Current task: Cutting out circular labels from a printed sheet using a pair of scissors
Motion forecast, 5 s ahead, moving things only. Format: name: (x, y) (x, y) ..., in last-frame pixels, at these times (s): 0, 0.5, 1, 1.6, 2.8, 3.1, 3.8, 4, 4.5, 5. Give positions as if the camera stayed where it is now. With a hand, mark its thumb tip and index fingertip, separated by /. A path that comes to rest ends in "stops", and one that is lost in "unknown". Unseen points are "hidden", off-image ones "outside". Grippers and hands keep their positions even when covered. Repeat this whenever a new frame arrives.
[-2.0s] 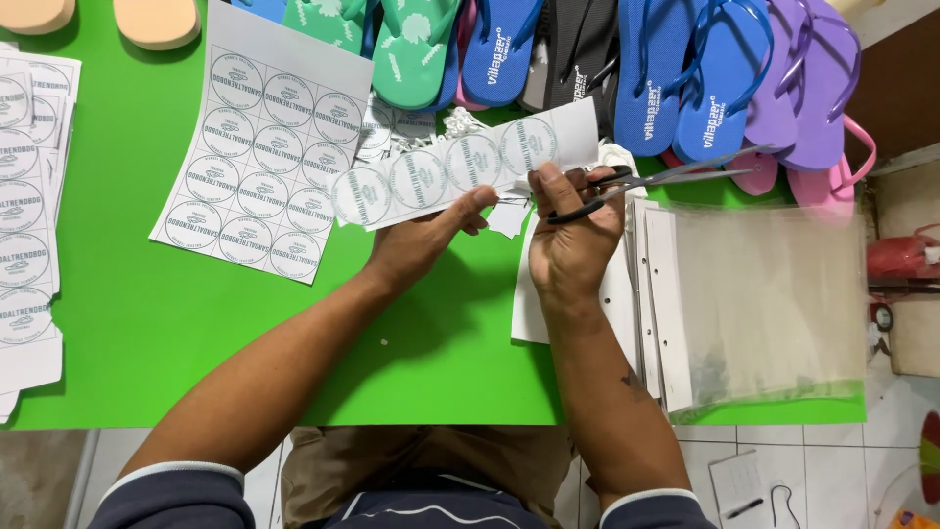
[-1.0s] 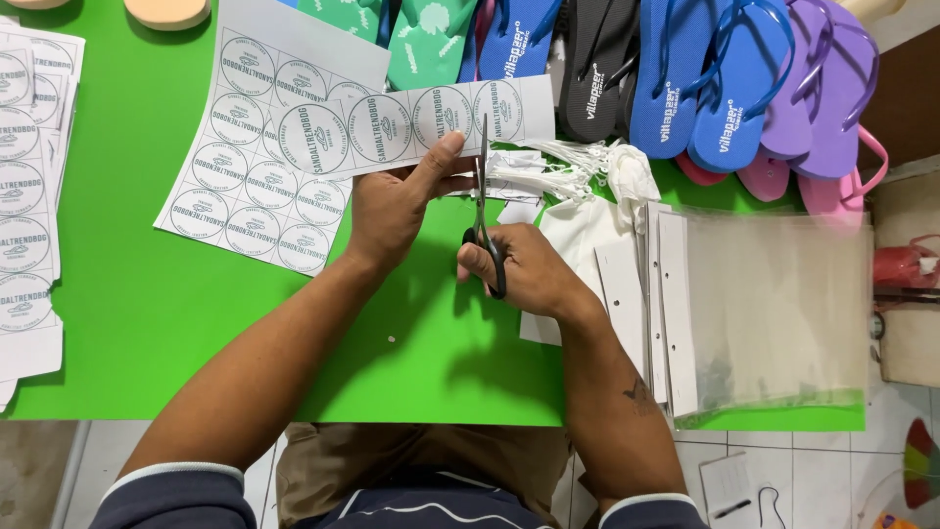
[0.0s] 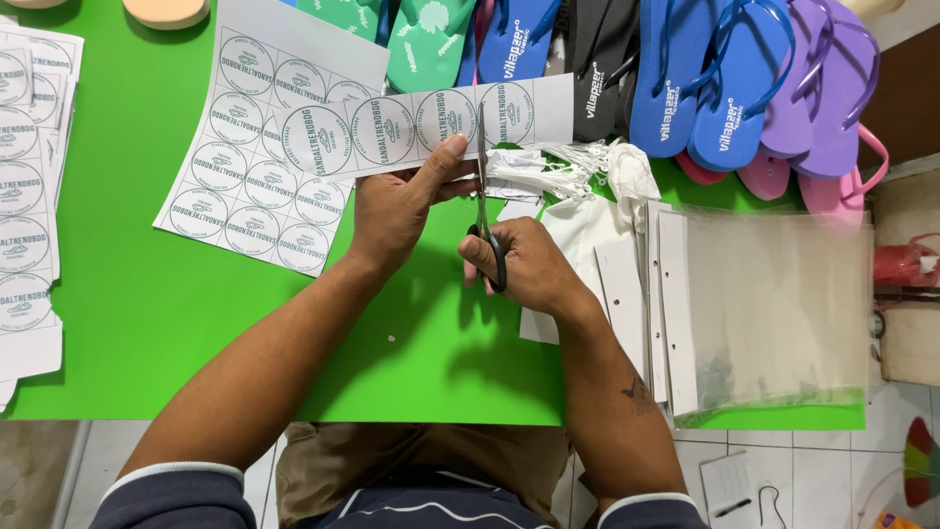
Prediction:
black-handled scissors: (483, 210) (481, 209) (479, 206) (480, 203) (485, 201) (485, 202) (501, 198) (618, 154) (607, 163) (567, 145)
strip of round printed labels: (423, 125) (417, 125) (423, 123) (418, 136) (433, 144) (392, 147) (339, 160) (331, 163) (328, 175) (328, 175)
single round printed label: hidden hidden hidden hidden hidden (511, 132) (489, 152) stops
left hand: (464, 144)/(463, 133) (461, 145)/(464, 138) (455, 134)/(455, 126) (459, 141)/(454, 135) (467, 147)/(456, 138) (466, 148)/(456, 140) (375, 112)/(419, 139) (338, 111)/(420, 141) (464, 193)/(466, 172) (462, 190)/(463, 143)
right hand: (455, 234)/(465, 278) (454, 234)/(470, 280) (451, 236)/(472, 283) (452, 234)/(471, 279) (455, 231)/(474, 275) (454, 230)/(477, 277) (485, 210)/(477, 266) (627, 160)/(532, 183) (540, 168)/(576, 168) (532, 164)/(572, 161)

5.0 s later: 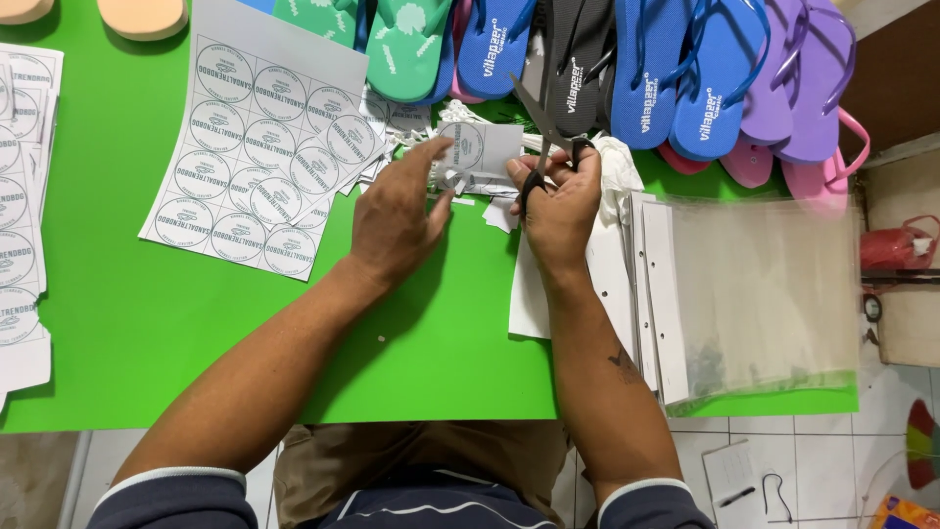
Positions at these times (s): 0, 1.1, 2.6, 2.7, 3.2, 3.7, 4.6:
black-handled scissors: (548, 140) (458, 213) (455, 203) stops
single round printed label: (474, 148) (410, 110) (415, 118) (413, 119) (412, 127) (413, 129) (418, 137)
left hand: (446, 188)/(444, 141) (405, 116)/(399, 138) (414, 125)/(403, 149) (413, 124)/(402, 147) (421, 129)/(412, 144) (422, 129)/(413, 144) (430, 139)/(420, 148)
right hand: (514, 160)/(554, 156) (434, 240)/(462, 282) (432, 233)/(455, 281) stops

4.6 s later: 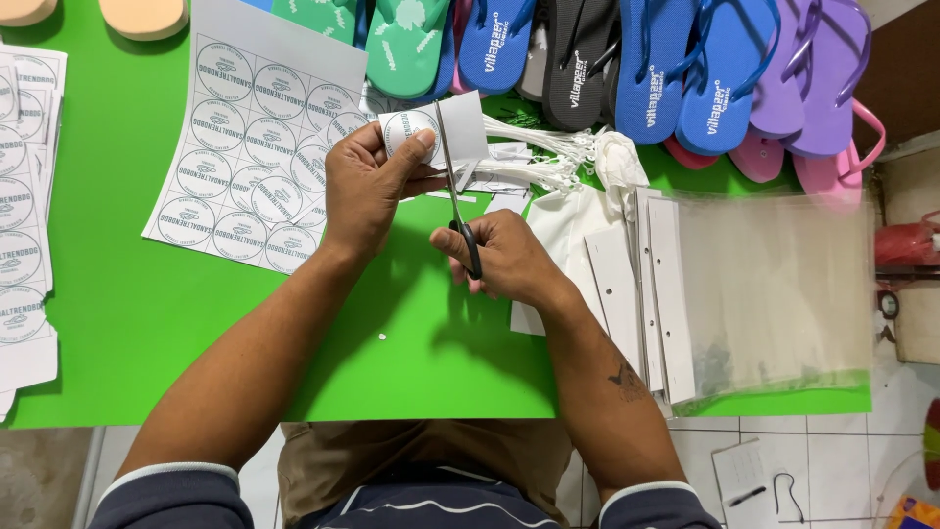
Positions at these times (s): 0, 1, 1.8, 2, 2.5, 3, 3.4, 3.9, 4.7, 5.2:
black-handled scissors: (454, 197) (561, 130) (457, 209) (460, 204) (460, 200) (458, 196) (462, 193) (499, 175) (619, 145) (627, 147)
single round printed label: (416, 134) (475, 180) (393, 116) (401, 126) (403, 127) (406, 127) (413, 131) (416, 133) (479, 209) (476, 206)
left hand: (429, 135)/(419, 145) (473, 210)/(468, 209) (415, 128)/(405, 145) (426, 136)/(416, 150) (426, 135)/(416, 150) (425, 135)/(415, 150) (432, 139)/(422, 152) (439, 138)/(430, 153) (474, 219)/(458, 207) (457, 228)/(449, 208)
right hand: (427, 229)/(454, 278) (504, 165)/(545, 157) (435, 237)/(453, 279) (438, 231)/(451, 274) (436, 226)/(451, 274) (434, 225)/(452, 272) (439, 220)/(454, 266) (469, 184)/(467, 239) (572, 137)/(545, 168) (580, 140)/(548, 168)

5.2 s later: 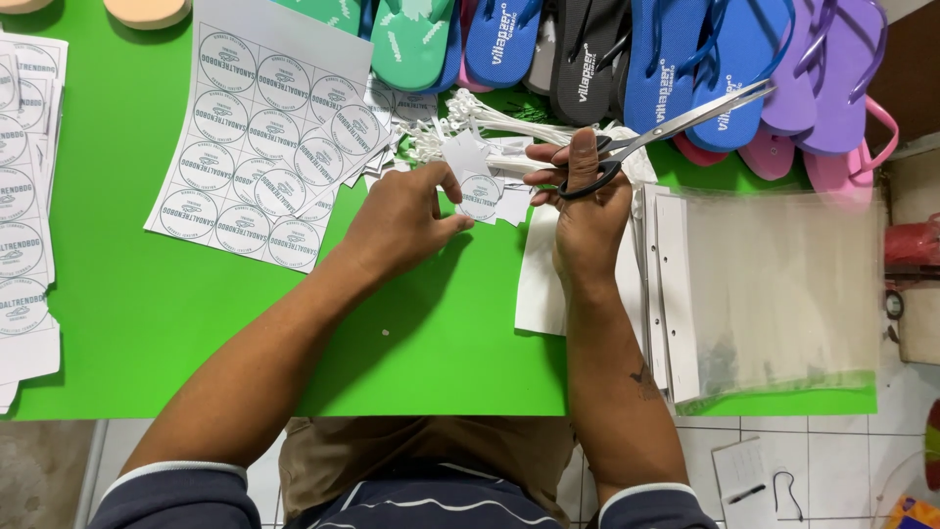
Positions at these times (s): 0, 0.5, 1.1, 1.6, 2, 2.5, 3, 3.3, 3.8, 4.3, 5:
black-handled scissors: (637, 143) (623, 142) (609, 136) (627, 138) (617, 137) (606, 136) (598, 139) (611, 139) (601, 157) (609, 122) (626, 128)
strip of round printed labels: (319, 160) (319, 160) (319, 160) (319, 160) (319, 160) (350, 139) (351, 161) (376, 171) (424, 216) (467, 149) (485, 142)
left hand: (463, 223)/(454, 203) (439, 157)/(416, 155) (423, 164)/(407, 160) (466, 206)/(458, 205) (428, 135)/(420, 133) (381, 155)/(326, 124) (379, 111)/(352, 94) (398, 121)/(377, 104) (466, 177)/(458, 168) (435, 162)/(428, 141) (352, 79)/(432, 129)
right hand: (590, 134)/(557, 163) (567, 135)/(541, 167) (574, 134)/(533, 165) (579, 133)/(540, 163) (558, 137)/(527, 167) (541, 148)/(513, 170) (533, 150)/(508, 172) (579, 161)/(529, 165) (494, 171)/(532, 151) (549, 144)/(582, 146) (564, 143)/(595, 153)

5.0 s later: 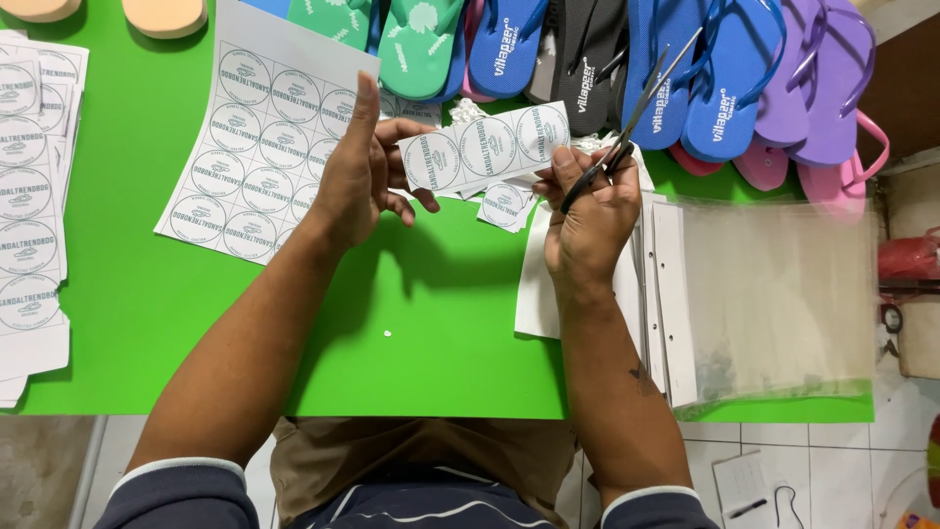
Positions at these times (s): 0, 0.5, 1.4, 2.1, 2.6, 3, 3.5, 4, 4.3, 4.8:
black-handled scissors: (623, 138) (617, 139) (605, 137) (606, 136) (605, 131) (596, 129) (554, 154) (483, 194) (456, 217) (477, 195)
strip of round printed labels: (486, 147) (483, 136) (460, 133) (463, 132) (476, 178) (476, 223) (386, 103) (320, 76) (351, 99) (381, 125)
left hand: (361, 88)/(436, 137) (497, 186)/(489, 195) (471, 156)/(467, 172) (457, 145)/(452, 158) (453, 173)/(452, 174) (474, 241)/(471, 232) (416, 115)/(406, 117) (373, 94)/(371, 84) (412, 111)/(406, 112) (456, 151)/(459, 153)
right hand: (562, 152)/(593, 162) (556, 154)/(585, 161) (546, 157)/(577, 158) (549, 154)/(580, 155) (551, 157)/(581, 147) (538, 158)/(573, 147) (493, 177)/(484, 185) (481, 227)/(452, 250) (446, 248)/(446, 276) (463, 223)/(456, 250)

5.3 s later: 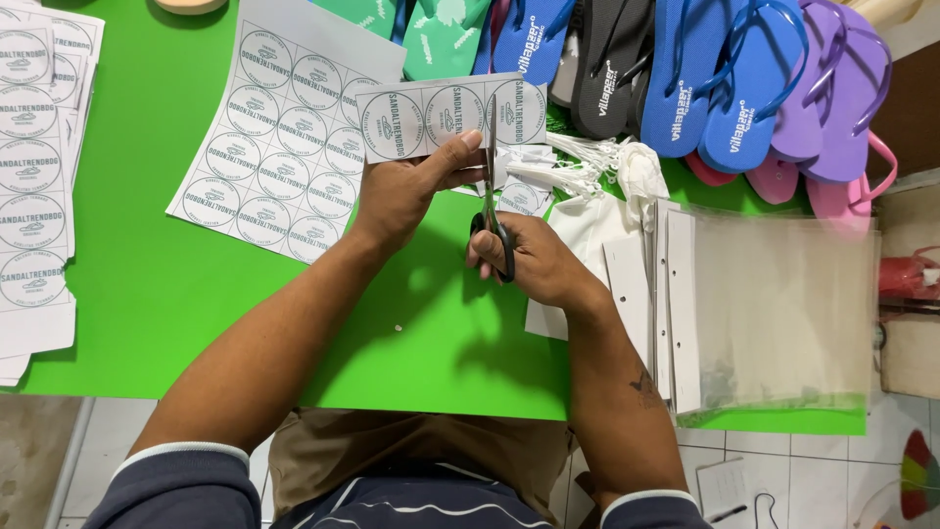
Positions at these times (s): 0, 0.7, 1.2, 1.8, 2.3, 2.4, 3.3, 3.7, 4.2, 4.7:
left hand: (478, 145)/(481, 138) (481, 145)/(482, 131) (484, 147)/(480, 125) (481, 145)/(478, 122) (478, 143)/(478, 120) (476, 143)/(477, 122) (479, 135)/(480, 126) (476, 139)/(477, 129) (468, 123)/(470, 124) (469, 121)/(471, 124)

